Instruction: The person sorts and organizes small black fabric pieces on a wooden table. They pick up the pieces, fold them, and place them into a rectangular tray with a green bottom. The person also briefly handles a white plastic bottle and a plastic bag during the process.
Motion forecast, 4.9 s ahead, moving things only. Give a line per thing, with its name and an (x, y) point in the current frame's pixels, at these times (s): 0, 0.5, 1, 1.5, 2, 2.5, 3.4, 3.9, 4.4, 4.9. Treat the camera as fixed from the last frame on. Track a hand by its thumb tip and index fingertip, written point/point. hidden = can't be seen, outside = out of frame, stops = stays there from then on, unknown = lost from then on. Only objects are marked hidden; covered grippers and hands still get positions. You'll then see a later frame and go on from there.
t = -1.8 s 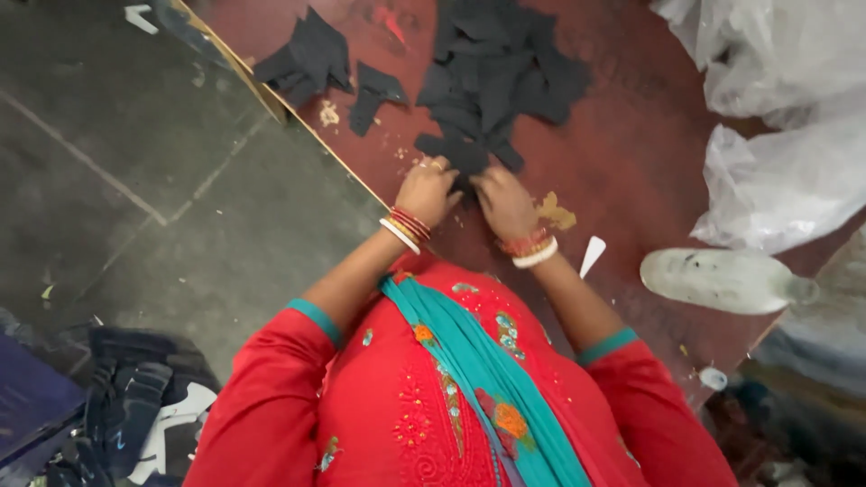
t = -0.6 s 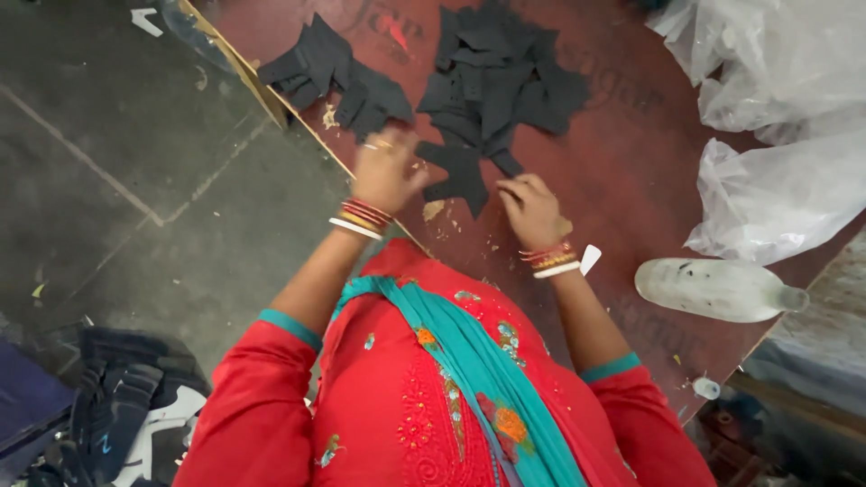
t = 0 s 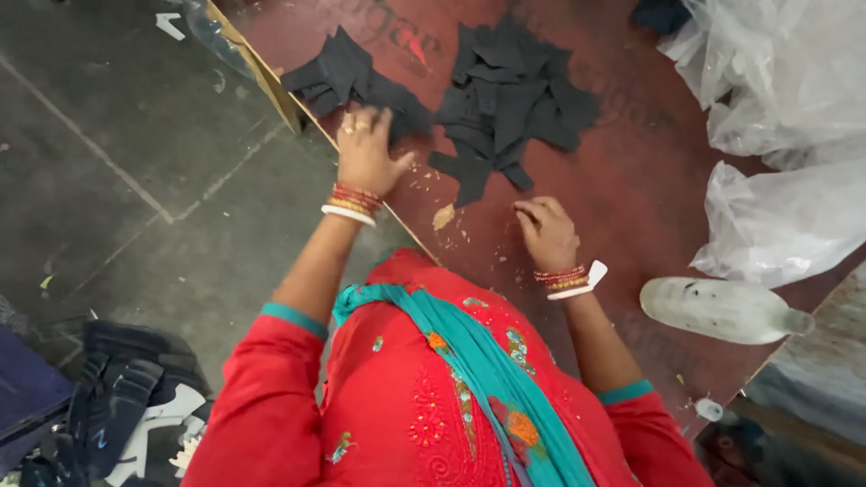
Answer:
black fabric piece: (392, 103) (372, 103) hidden hidden hidden hidden hidden hidden hidden hidden
black fabric piece: (464, 172) (457, 179) (376, 85) (382, 88) (382, 88) (382, 88) hidden hidden hidden hidden
black fabric piece: hidden hidden hidden (486, 161) (480, 218) (476, 220) (392, 108) hidden hidden hidden
black fabric piece: hidden hidden hidden hidden hidden hidden (464, 212) (385, 99) (375, 95) hidden
black fabric piece: hidden hidden hidden hidden hidden hidden hidden (479, 213) (474, 214) (393, 96)
left hand: (420, 156)/(404, 125) (450, 193)/(448, 175) (398, 102)/(380, 76) (475, 136)/(471, 130) (458, 230)/(464, 205) (455, 228)/(456, 206) (458, 227)/(459, 206) (413, 162)/(388, 125) (466, 215)/(465, 193) (424, 156)/(412, 131)
right hand: (518, 213)/(516, 205) (471, 182)/(470, 175) (533, 213)/(532, 203) (540, 206)/(541, 197) (508, 213)/(506, 205) (498, 243)/(494, 234) (480, 210)/(477, 201) (524, 219)/(523, 210) (489, 205)/(486, 196) (535, 221)/(534, 210)

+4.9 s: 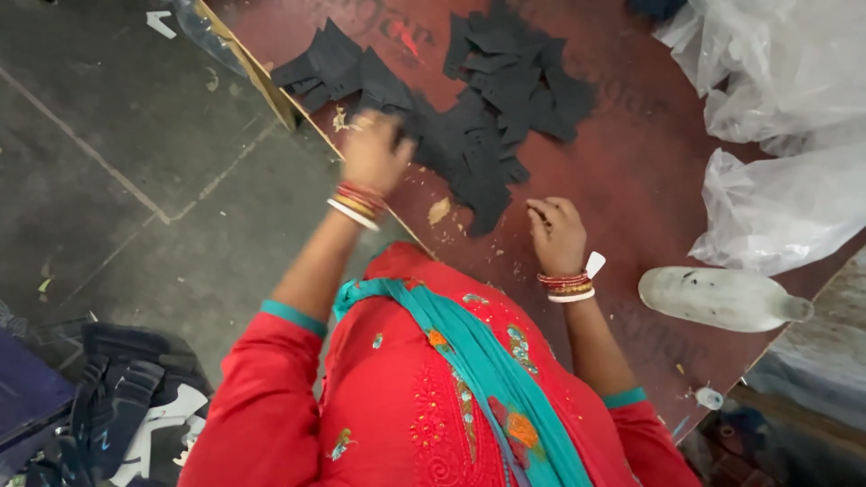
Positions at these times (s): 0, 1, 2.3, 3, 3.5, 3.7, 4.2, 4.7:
black fabric piece: (484, 203) (484, 196) (390, 93) hidden hidden hidden hidden hidden
black fabric piece: hidden (425, 162) (419, 170) (381, 106) (381, 106) (381, 106) hidden hidden
black fabric piece: hidden hidden hidden (482, 184) (469, 184) (475, 191) (376, 107) (376, 107)
left hand: (416, 150)/(404, 124) (469, 214)/(467, 200) (412, 190)/(407, 168) (472, 203)/(474, 183) (466, 211)/(466, 192) (460, 200)/(457, 179) (452, 199)/(462, 173) (457, 194)/(464, 174)
right hand: (527, 214)/(526, 204) (490, 234)/(487, 225) (439, 185)/(433, 176) (518, 198)/(518, 191) (487, 210)/(486, 202) (518, 223)/(518, 215) (497, 211)/(497, 202) (476, 183)/(474, 175)

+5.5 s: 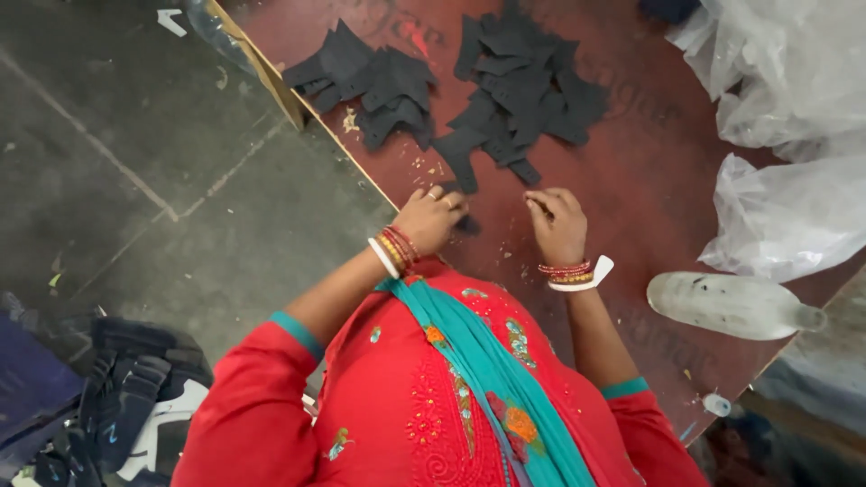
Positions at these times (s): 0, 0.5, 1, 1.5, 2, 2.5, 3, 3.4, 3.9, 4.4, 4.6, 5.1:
black fabric piece: (459, 212) (448, 210) (442, 202) (394, 81) (394, 81) (394, 81) hidden hidden hidden hidden hidden hidden
black fabric piece: (459, 147) (459, 147) (459, 147) (496, 153) (474, 193) (463, 189) (396, 110) (396, 110) hidden hidden hidden hidden
black fabric piece: hidden hidden hidden hidden (484, 109) (484, 109) (493, 118) (470, 185) (458, 196) (398, 133) stops
black fabric piece: hidden hidden hidden hidden hidden hidden hidden (463, 212) (460, 207) (456, 202) (465, 200) (443, 203)
left hand: (449, 229)/(457, 199) (428, 225)/(426, 194) (430, 216)/(428, 193) (474, 157)/(471, 122) (452, 203)/(436, 173) (442, 192)/(430, 171) (511, 152)/(514, 130) (452, 229)/(459, 210) (455, 203)/(439, 187) (436, 169)/(419, 138) (455, 206)/(477, 191) (433, 215)/(431, 194)
right hand: (532, 199)/(531, 192) (468, 192)/(467, 183) (453, 213)/(453, 206) (520, 217)/(519, 208) (491, 194)/(491, 186) (485, 220)/(482, 210) (547, 209)/(546, 201) (531, 205)/(530, 197) (460, 190)/(457, 181) (523, 212)/(521, 202) (518, 209)/(517, 201) (461, 212)/(458, 203)

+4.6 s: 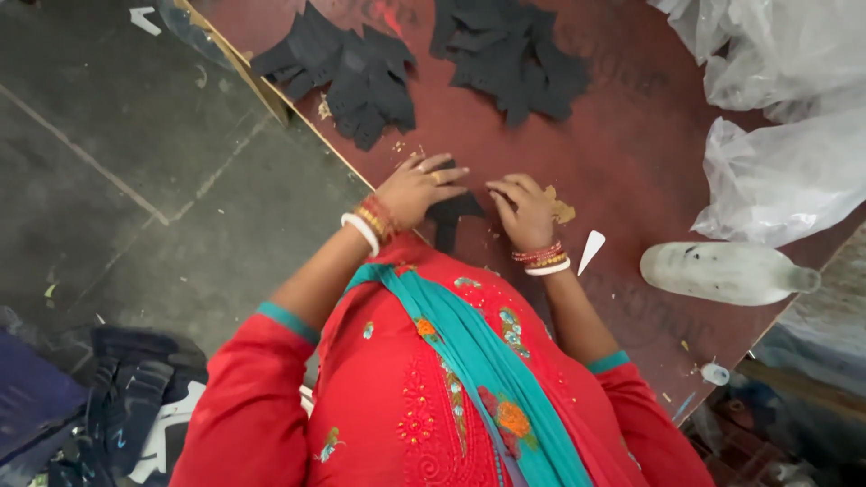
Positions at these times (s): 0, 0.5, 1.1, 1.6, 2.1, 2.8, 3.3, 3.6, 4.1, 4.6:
black fabric piece: (441, 187) (420, 191) (359, 129) (365, 120) (365, 120) hidden hidden hidden hidden hidden
black fabric piece: (453, 215) (453, 215) (453, 215) (437, 201) (434, 200) (375, 152) (375, 152) (375, 152) hidden hidden
black fabric piece: hidden hidden hidden hidden hidden (488, 167) (480, 204) (482, 197) (364, 137) hidden
black fabric piece: hidden hidden hidden hidden hidden hidden hidden hidden (457, 191) (381, 130)
left hand: (432, 193)/(452, 177) (412, 205)/(409, 184) (403, 186)/(383, 152) (427, 215)/(415, 189) (417, 208)/(410, 189) (476, 175)/(481, 151) (470, 218)/(475, 191) (463, 209)/(459, 183) (455, 204)/(449, 184) (424, 173)/(402, 132)
right hand: (493, 191)/(492, 184) (438, 198)/(434, 190) (483, 209)/(483, 202) (460, 208)/(457, 200) (455, 228)/(451, 220) (544, 206)/(546, 197) (488, 203)/(487, 195) (499, 230)/(497, 223) (467, 188)/(465, 180) (508, 200)/(506, 193)

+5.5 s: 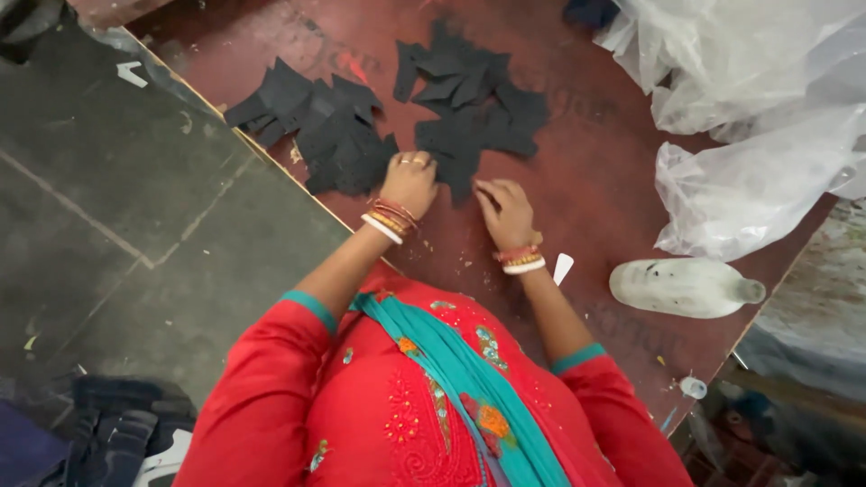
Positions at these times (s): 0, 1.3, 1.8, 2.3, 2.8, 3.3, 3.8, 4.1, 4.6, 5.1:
black fabric piece: (455, 170) (470, 191) (409, 156) (386, 172) hidden hidden hidden hidden hidden hidden
black fabric piece: hidden hidden (455, 190) (474, 205) (466, 203) (457, 210) (386, 175) hidden hidden hidden
black fabric piece: hidden (468, 135) (468, 135) (468, 135) (468, 135) (468, 135) (484, 188) (479, 187) (418, 224) hidden
black fabric piece: hidden hidden hidden hidden hidden hidden (526, 119) (526, 119) (526, 119) (501, 186)
left hand: (435, 187)/(431, 164) (457, 205)/(461, 188) (425, 173)/(417, 150) (458, 231)/(467, 226) (452, 222)/(444, 210) (434, 213)/(429, 202) (463, 181)/(462, 177) (467, 185)/(467, 179) (451, 179)/(441, 164) (470, 210)/(481, 204)
right hand: (480, 196)/(481, 186) (481, 198)/(480, 192) (517, 219)/(517, 210) (527, 206)/(528, 197) (477, 212)/(476, 204) (495, 233)/(494, 226) (502, 191)/(502, 184) (488, 187)/(488, 181) (543, 232)/(546, 226) (548, 225)/(550, 218)

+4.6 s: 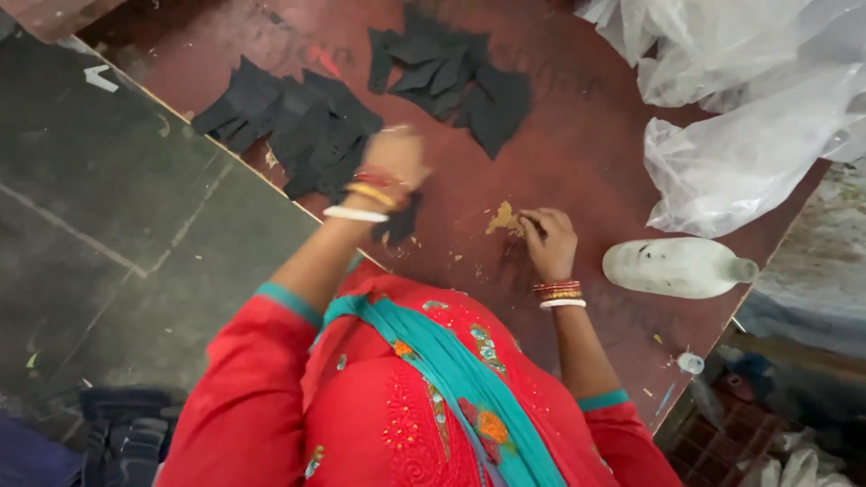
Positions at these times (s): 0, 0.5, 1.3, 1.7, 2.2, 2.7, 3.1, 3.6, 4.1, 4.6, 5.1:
black fabric piece: (497, 111) (475, 173) (455, 187) (389, 195) hidden hidden hidden hidden hidden hidden hidden
black fabric piece: hidden (506, 176) (486, 174) (486, 174) (420, 148) (426, 146) (406, 153) (428, 168) (450, 149) (453, 158) (388, 184)
left hand: (426, 169)/(415, 153) (448, 200)/(459, 193) (447, 205)/(437, 193) (410, 185)/(390, 162) (426, 171)/(418, 160) (435, 161)/(445, 125) (408, 173)/(414, 166) (421, 160)/(438, 149) (428, 174)/(427, 156) (433, 183)/(428, 173) (454, 81)/(467, 65)
right hand: (521, 218)/(524, 212) (525, 211)/(527, 204) (464, 202)/(460, 194) (500, 197)/(502, 192) (446, 174)/(445, 165) (490, 173)/(492, 168) (497, 189)/(500, 182) (477, 175)/(479, 168) (474, 176)/(475, 169) (460, 185)/(460, 179) (510, 204)/(512, 196)

